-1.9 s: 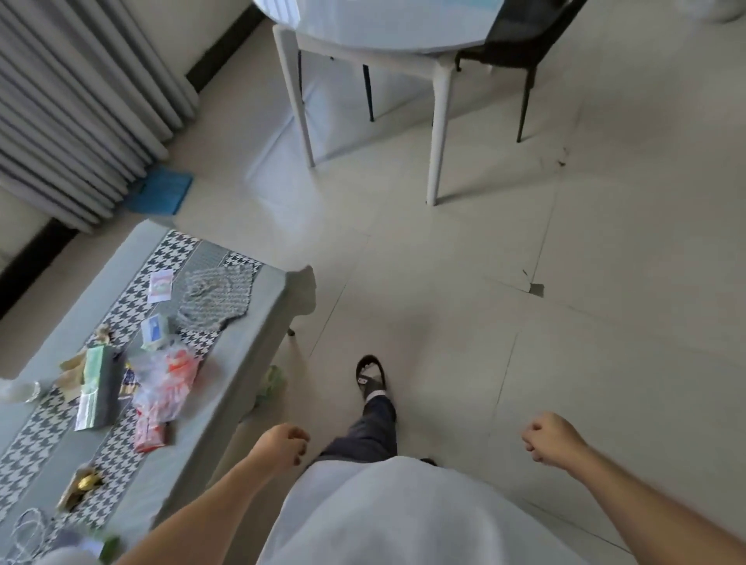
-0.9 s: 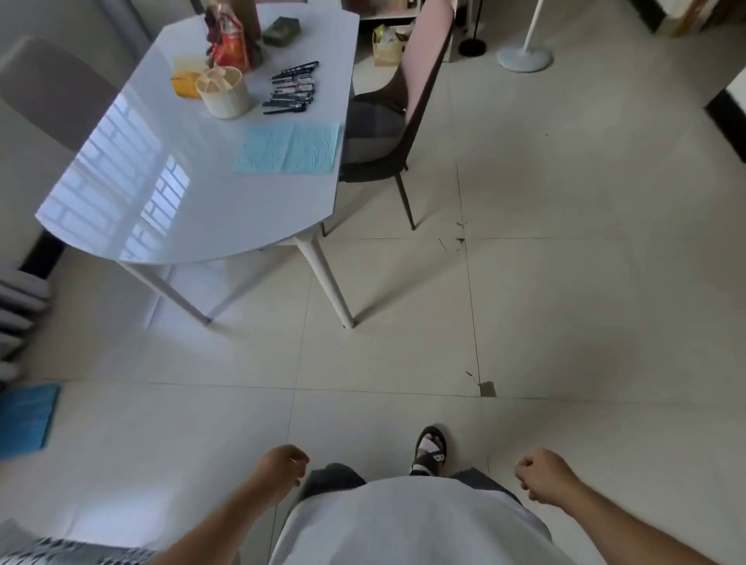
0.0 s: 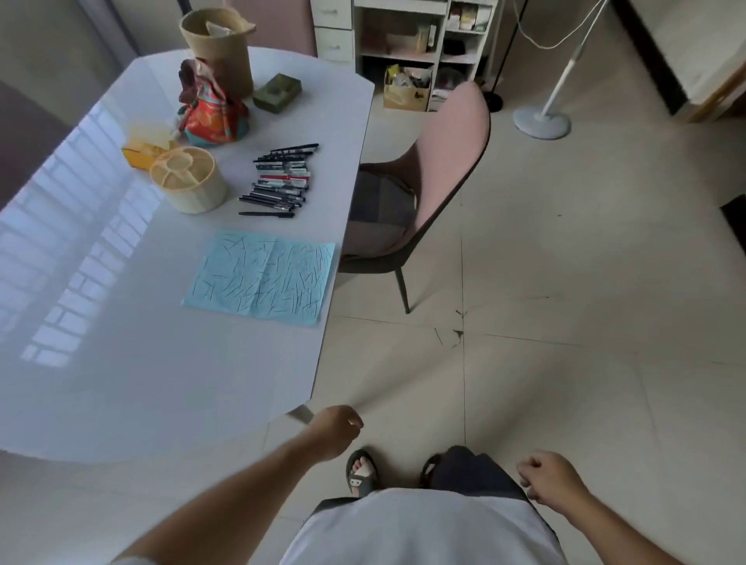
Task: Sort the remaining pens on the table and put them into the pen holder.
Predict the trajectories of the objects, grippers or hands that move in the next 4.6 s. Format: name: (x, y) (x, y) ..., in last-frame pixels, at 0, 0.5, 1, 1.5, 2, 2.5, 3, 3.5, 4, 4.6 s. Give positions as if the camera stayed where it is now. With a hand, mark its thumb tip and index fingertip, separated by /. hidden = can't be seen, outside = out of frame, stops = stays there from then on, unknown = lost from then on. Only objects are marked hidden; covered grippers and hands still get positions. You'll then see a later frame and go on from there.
round beige pen holder: (189, 179) (189, 179) (189, 179) (189, 179) (192, 197) (231, 261) (252, 271) stops
slim black pen: (267, 214) (267, 214) (267, 214) (267, 214) (267, 214) (258, 215) (276, 201) (284, 180) (269, 198) (285, 179)
left hand: (348, 431)/(360, 432) (325, 343)/(337, 335) (249, 276)/(251, 270) (179, 182)/(166, 202) (183, 205)/(193, 209) (226, 276)/(221, 272) (238, 284)/(229, 281) (242, 284)/(231, 286) stops
right hand: (530, 479)/(529, 486) (453, 320)/(454, 326) (356, 237)/(352, 240) (331, 229)/(326, 230) (300, 204)/(296, 207) (271, 209)/(269, 212) (276, 198)/(271, 206) (291, 185)/(291, 190) (275, 207)/(281, 201) (291, 184)/(292, 185)

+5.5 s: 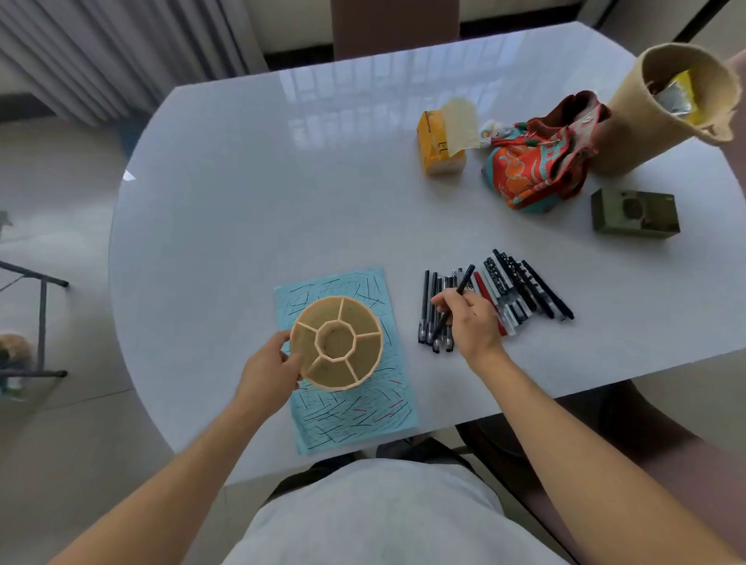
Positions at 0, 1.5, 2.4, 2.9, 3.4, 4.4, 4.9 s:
slim black pen: (451, 304) (314, 317) stops
bunch of black pens: (432, 306) (423, 311) (452, 302) (401, 300) (374, 335) (375, 324) (375, 324)
left hand: (298, 351)/(301, 334) (297, 339)/(297, 336) (313, 363)/(299, 342) (298, 351)/(296, 340) (298, 351)/(297, 342) (293, 341)/(296, 332) (295, 344)/(297, 336)
right hand: (445, 292)/(434, 304) (420, 321)/(429, 328) (442, 306)/(441, 308) (398, 282)/(391, 278) (371, 308)/(362, 301) (425, 329)/(429, 327) (470, 304)/(476, 308)

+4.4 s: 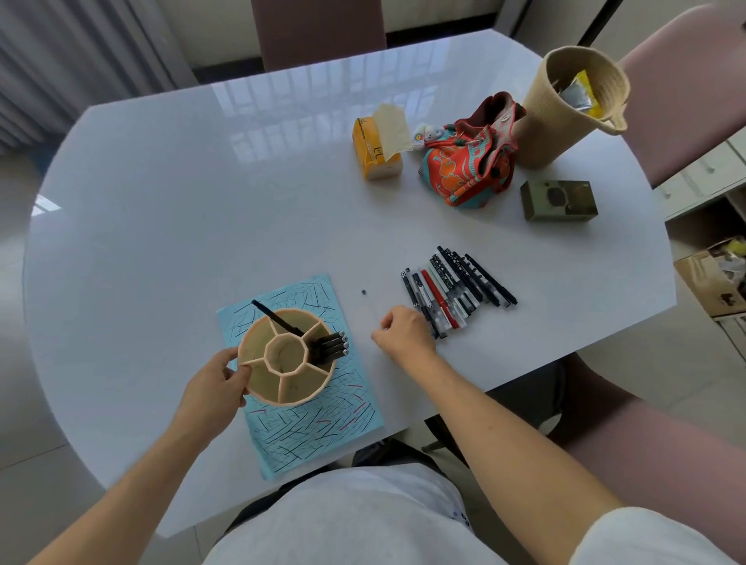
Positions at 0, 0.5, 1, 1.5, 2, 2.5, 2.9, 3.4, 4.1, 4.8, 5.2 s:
bunch of clear pens with black grips: (416, 299) (412, 290) (405, 309) (354, 346) (319, 332) stops
bunch of grey and black pens: (429, 301) (429, 301) (429, 301) (429, 301) (429, 301) (412, 293) (415, 294) (424, 294) (372, 341) (333, 367) (316, 380)
left hand: (245, 362)/(248, 352) (248, 365)/(249, 356) (258, 372)/(247, 360) (270, 389)/(252, 365) (249, 373)/(250, 361) (248, 374)/(249, 362) (250, 375)/(251, 363) (249, 374)/(250, 360) (262, 381)/(252, 367) (269, 388)/(254, 377) (268, 388)/(252, 377)
right hand: (381, 332)/(385, 329) (422, 301)/(428, 304) (410, 311)/(419, 311) (349, 345)/(354, 340) (391, 329)/(388, 343) (402, 311)/(413, 315) (415, 316)/(417, 312) (432, 309)/(438, 308) (364, 342)/(364, 346) (330, 364)/(328, 367) (335, 368)/(341, 360)

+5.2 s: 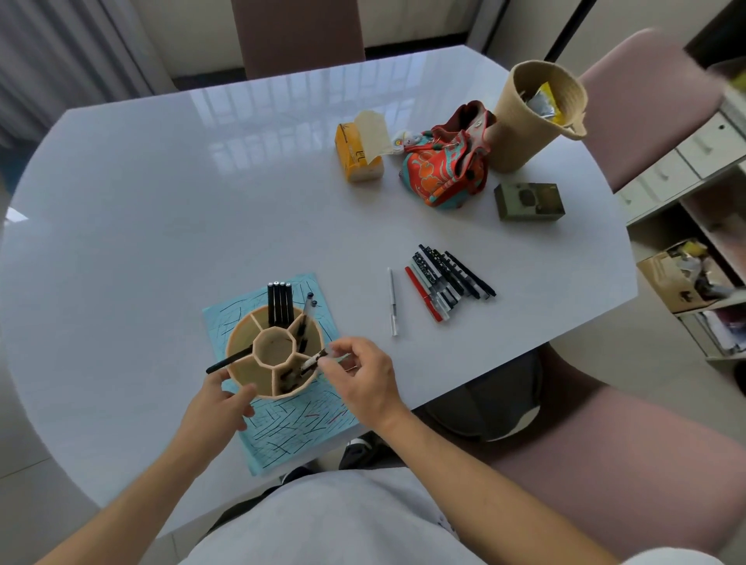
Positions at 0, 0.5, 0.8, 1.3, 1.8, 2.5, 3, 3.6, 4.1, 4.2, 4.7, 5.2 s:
bunch of grey and black pens: (307, 368) (310, 326) stops
bunch of pale grey pens: (430, 289) (430, 289) (427, 269) (426, 269) (401, 298) (369, 325) (333, 364) (313, 356) (313, 366) stops
red pen: (423, 294) (423, 294) (423, 294) (423, 294) (423, 294) (423, 294) (423, 294) (423, 294) (416, 287) (401, 287) (305, 316) (284, 339)
left hand: (256, 383)/(240, 373) (243, 377)/(242, 370) (241, 381)/(240, 373) (243, 382)/(244, 376) (243, 377)/(243, 370) (269, 394)/(240, 376) (232, 342)/(240, 331) (255, 381)/(238, 355) (253, 381)/(241, 357) (254, 378)/(244, 356) (248, 376)/(244, 354) (244, 366)/(243, 346)
right hand: (324, 357)/(329, 351) (438, 288)/(434, 286) (430, 282)/(432, 284) (420, 292)/(425, 288) (397, 292)/(402, 295) (374, 318)/(371, 326) (338, 353)/(339, 353) (335, 343)/(336, 342) (417, 299)/(422, 301) (410, 303)/(412, 310) (298, 315)/(298, 313) (394, 306)/(393, 310)

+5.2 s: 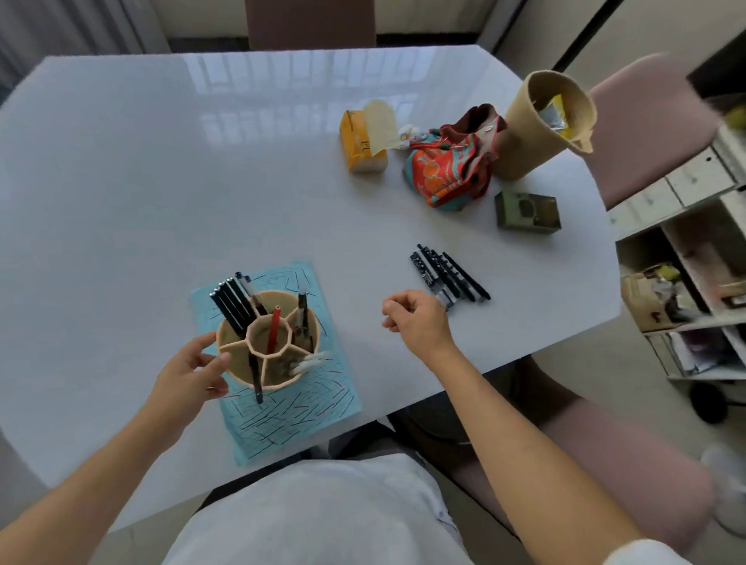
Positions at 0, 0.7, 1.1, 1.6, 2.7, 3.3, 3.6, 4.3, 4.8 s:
bunch of black patterned pens: (430, 276) (418, 277) (443, 260) (433, 267) (370, 291) (308, 314) (313, 320) stops
pair of black pens: (444, 273) (444, 273) (444, 273) (444, 273) (444, 273) (444, 273) (444, 273) (425, 282) (452, 258)
left hand: (226, 356)/(227, 334) (222, 330)/(231, 327) (220, 324)/(226, 321) (223, 329)/(232, 327) (228, 349)/(230, 343) (227, 353)/(227, 347) (227, 351)/(229, 345) (217, 348)/(224, 343) (213, 342)/(215, 340)
right hand: (388, 306)/(387, 309) (423, 291)/(431, 285) (449, 267)/(455, 269) (427, 278)/(443, 278) (363, 289)/(363, 298) (310, 321)/(315, 310) (414, 296)/(412, 292) (427, 289)/(423, 283) (459, 275)/(463, 272)

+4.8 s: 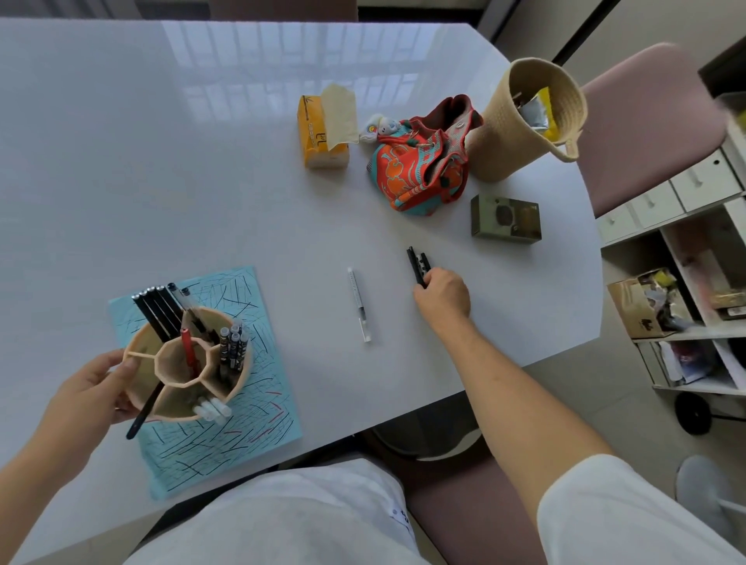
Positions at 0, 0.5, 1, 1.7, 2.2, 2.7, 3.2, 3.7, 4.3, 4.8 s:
pair of black pens: (417, 267) (383, 293) (363, 300) (286, 251) (162, 355) (162, 388) stops
thick black pen: (425, 262) (425, 262) (425, 262) (425, 262) (425, 262) (425, 262) (424, 286) (290, 322) (167, 393) (167, 393)
black and white patterned pen: (412, 287) (412, 287) (412, 287) (412, 287) (412, 287) (412, 287) (412, 287) (412, 287) (412, 287) (391, 289)
left hand: (121, 363)/(130, 358) (129, 360)/(146, 356) (137, 358)/(152, 356) (137, 356)/(148, 351) (132, 368)/(140, 362) (129, 381)/(137, 376) stops
right hand: (422, 288)/(427, 284) (381, 297)/(372, 299) (356, 311)/(349, 304) (255, 260)/(240, 252) (107, 377)/(88, 374) (368, 286)/(364, 294) (423, 293)/(432, 293) (256, 335)/(262, 328) (265, 338)/(264, 341) (397, 302)/(400, 294)

